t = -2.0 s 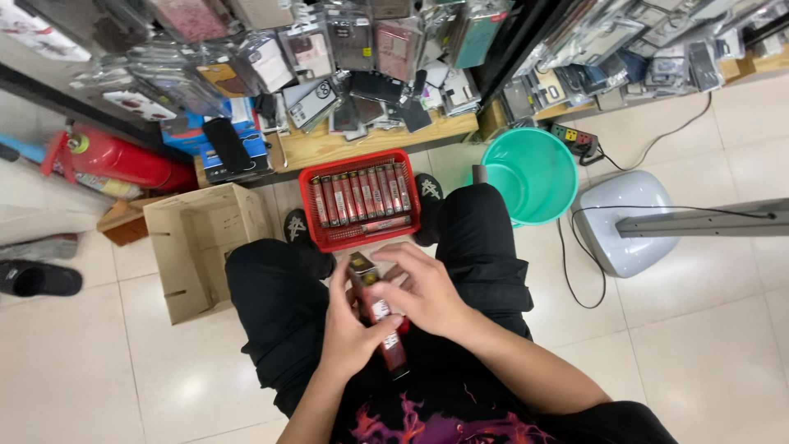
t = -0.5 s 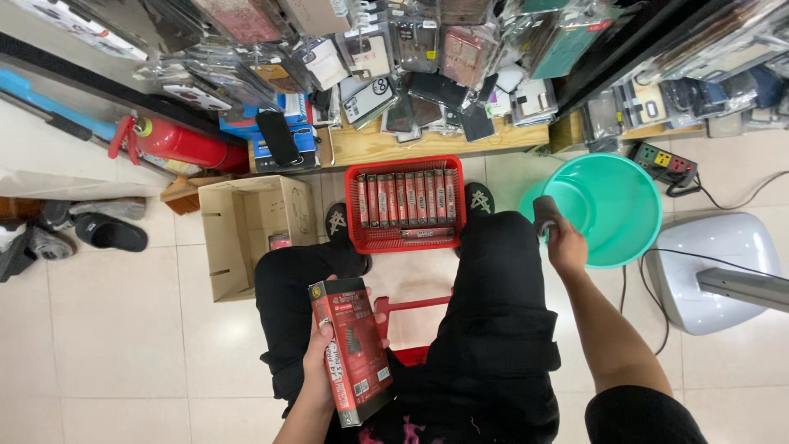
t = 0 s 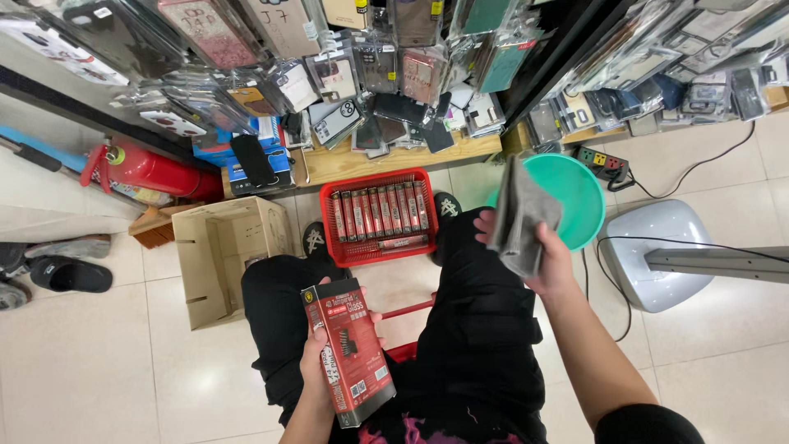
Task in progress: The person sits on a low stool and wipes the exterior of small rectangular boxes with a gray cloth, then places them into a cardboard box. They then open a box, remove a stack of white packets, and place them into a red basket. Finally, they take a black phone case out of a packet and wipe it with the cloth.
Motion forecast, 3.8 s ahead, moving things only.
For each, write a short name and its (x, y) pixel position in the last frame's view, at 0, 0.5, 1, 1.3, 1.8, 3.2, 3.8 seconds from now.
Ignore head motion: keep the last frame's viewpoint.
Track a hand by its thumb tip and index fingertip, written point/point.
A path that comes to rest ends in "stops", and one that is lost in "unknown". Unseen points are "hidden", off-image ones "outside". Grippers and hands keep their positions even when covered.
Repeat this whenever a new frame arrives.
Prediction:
red tempered glass box: (349, 350) (333, 380) (372, 374) (375, 388) (308, 348) (327, 348) (338, 412)
gray cloth: (523, 217) (455, 284) (376, 354) (324, 400) outside (311, 405) outside
left hand: (323, 330)/(328, 281) (310, 368)/(314, 295) (339, 341)/(347, 284) (333, 342)/(343, 293) (245, 327)/(277, 275) (276, 342)/(314, 298) (354, 429)/(333, 365)
right hand: (540, 227)/(494, 207) (488, 283)/(473, 249) (400, 354)/(382, 331) (337, 428)/(311, 355) outside outside/(304, 391) outside/(317, 425)

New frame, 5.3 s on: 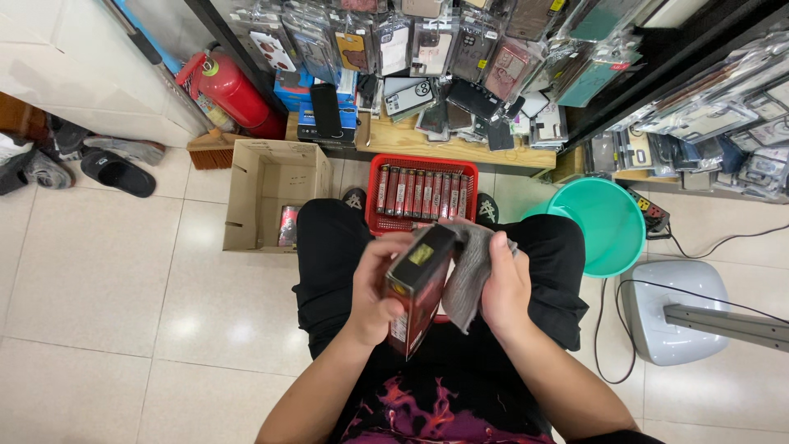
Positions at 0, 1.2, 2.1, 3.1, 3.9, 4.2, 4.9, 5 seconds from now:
red tempered glass box: (417, 289) (438, 312) (411, 310) (432, 310) (398, 272) (421, 318) (391, 270) (402, 277)
gray cloth: (469, 271) (470, 243) (455, 251) (451, 236) (405, 285) (428, 237) (397, 330) (404, 311)
left hand: (402, 311)/(406, 250) (433, 282)/(435, 234) (380, 255)/(410, 232) (401, 267)/(422, 229) (355, 233)/(389, 215) (399, 253)/(429, 236) (359, 216)/(374, 209) (374, 226)/(383, 221)
right hand: (490, 229)/(447, 229) (492, 206)/(462, 202) (487, 263)/(449, 213) (495, 255)/(461, 208) (400, 350)/(376, 304) (424, 289)/(414, 232) (416, 404)/(380, 355) (421, 371)/(388, 325)

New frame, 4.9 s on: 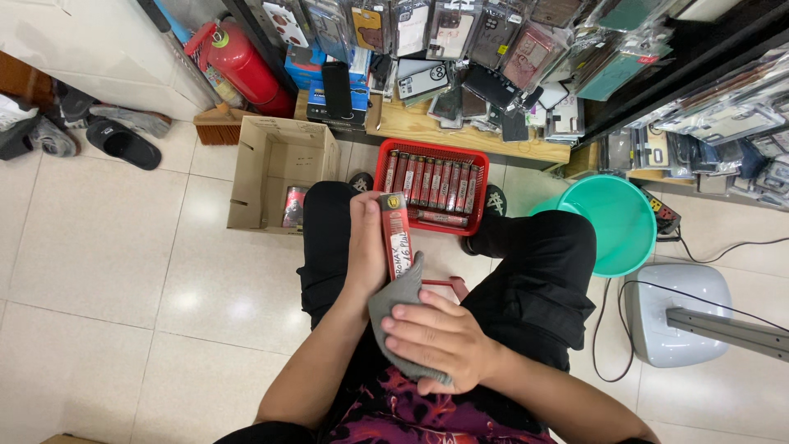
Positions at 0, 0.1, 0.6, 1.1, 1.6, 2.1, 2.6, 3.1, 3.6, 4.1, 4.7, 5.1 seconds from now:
red tempered glass box: (399, 259) (410, 266) (415, 284) (412, 278) (429, 288) (420, 282) (413, 260) (417, 280) (402, 245) (417, 281) (420, 295) (415, 270)
gray cloth: (404, 321) (413, 301) (459, 258) (427, 272) (463, 233) (469, 239) (412, 283) (456, 226) (391, 276) (464, 225) (445, 253) (465, 246)
left hand: (370, 202)/(385, 196) (385, 213)/(394, 208) (399, 217)/(402, 213) (398, 215)/(393, 203) (418, 248)/(421, 211) (401, 253)/(412, 207) (367, 210)/(407, 208) (377, 217)/(414, 213) (352, 207)/(395, 192) (368, 225)/(423, 207) (415, 304)/(386, 203) (370, 233)/(398, 191)
right hand: (420, 396)/(386, 344) (427, 363)/(395, 314) (501, 263)/(452, 227) (432, 335)/(408, 280) (484, 260)/(461, 214) (497, 239)/(459, 206) (398, 339)/(386, 287) (481, 236)/(451, 245) (390, 341)/(376, 290) (479, 248)/(465, 203) (465, 339)/(413, 272) (499, 298)/(452, 232)

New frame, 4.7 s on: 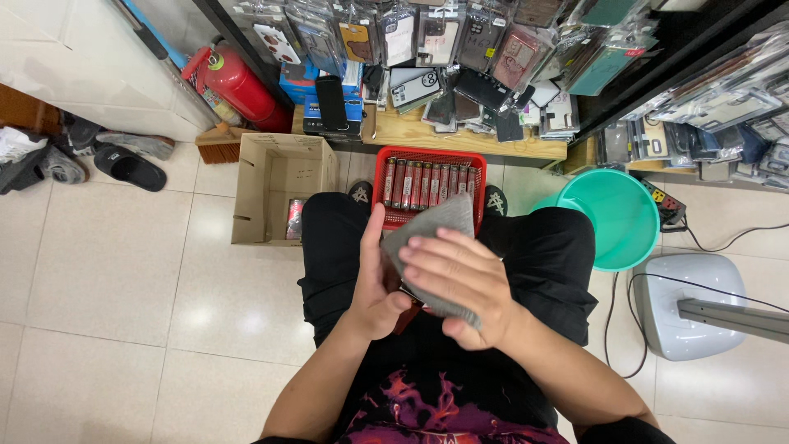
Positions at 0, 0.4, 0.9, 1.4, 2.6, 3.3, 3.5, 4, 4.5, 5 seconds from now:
red tempered glass box: (413, 296) (407, 272) (392, 245) (351, 221) (309, 210) (339, 217) (336, 217) (198, 207) (254, 179) (274, 197)
gray cloth: (432, 253) (452, 245) (401, 297) (437, 275) (431, 284) (417, 245) (431, 237) (480, 236) (472, 237) (496, 259)
left hand: (408, 305)/(376, 207) (360, 238)/(389, 196) (339, 195)/(384, 187) (269, 209)/(301, 178) (229, 204)/(264, 178) (277, 194)/(312, 173) (262, 195)/(297, 169) (185, 188)/(162, 191) (254, 190)/(256, 177) (270, 200)/(276, 195)
right hand: (453, 337)/(402, 274) (486, 295)/(440, 232) (381, 352)/(363, 308) (467, 250)/(448, 243) (466, 264)/(459, 249) (410, 294)/(411, 235) (439, 226)/(430, 220) (492, 206)/(497, 222) (486, 214)/(499, 234) (512, 233)/(523, 253)

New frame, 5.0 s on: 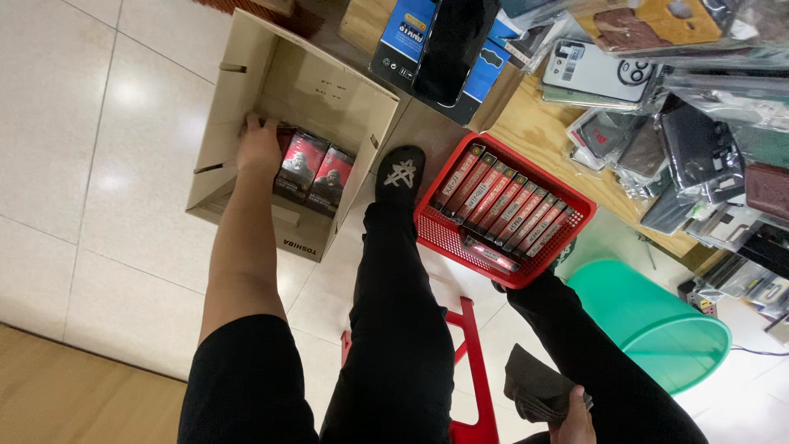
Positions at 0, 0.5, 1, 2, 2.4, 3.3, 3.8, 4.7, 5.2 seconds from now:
red tempered glass box: (274, 148) (260, 139) (266, 151) (290, 188) (290, 188) hidden hidden hidden hidden
gray cloth: (540, 386) (527, 375) (522, 368) outside (749, 432) (731, 406) (747, 424) outside outside
red tempered glass box in plastic wrap: (489, 253) (489, 253) (489, 253) (489, 253) (489, 253) (495, 249) (536, 270) outside outside
left hand: (264, 139)/(275, 123) (280, 136)/(279, 119) (299, 183)/(268, 156) (466, 224)/(450, 207) (491, 270)/(478, 254) (483, 247)/(490, 235) (536, 292)/(530, 269) outside outside
right hand: (582, 387)/(573, 395) (566, 372)/(558, 387) (561, 368)/(556, 377) outside outside outside/(776, 397) outside outside outside

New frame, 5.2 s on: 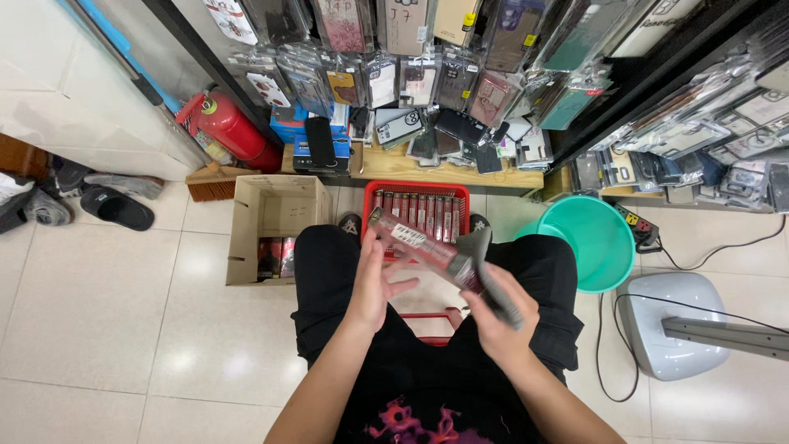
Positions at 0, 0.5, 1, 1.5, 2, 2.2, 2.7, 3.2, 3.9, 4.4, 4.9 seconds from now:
gray cloth: (487, 271) (470, 304) (422, 284) (433, 282) (414, 290) (431, 249) (443, 258) (415, 297) (471, 254) (449, 264) (455, 270)
red tempered glass box in plastic wrap: (422, 249) (386, 276) (409, 282) (380, 260) (409, 280) (423, 311) (401, 278) (413, 269) (425, 303) (416, 309) (418, 313)
left hand: (378, 239)/(376, 223) (346, 239)/(375, 210) (381, 242)/(417, 231) (328, 213)/(379, 196) (371, 244)/(407, 226) (393, 257)/(426, 235) (359, 232)/(386, 212) (377, 242)/(408, 221) (413, 290)/(417, 237) (419, 325)/(392, 231) (420, 330)/(390, 236)
right hand: (455, 293)/(479, 270) (499, 323)/(478, 306) (397, 341)/(391, 287) (442, 351)/(418, 288) (389, 347)/(378, 294) (406, 305)/(399, 246) (459, 311)/(435, 257) (395, 356)/(386, 303) (497, 250)/(458, 222) (469, 322)/(426, 263) (480, 319)/(433, 277)

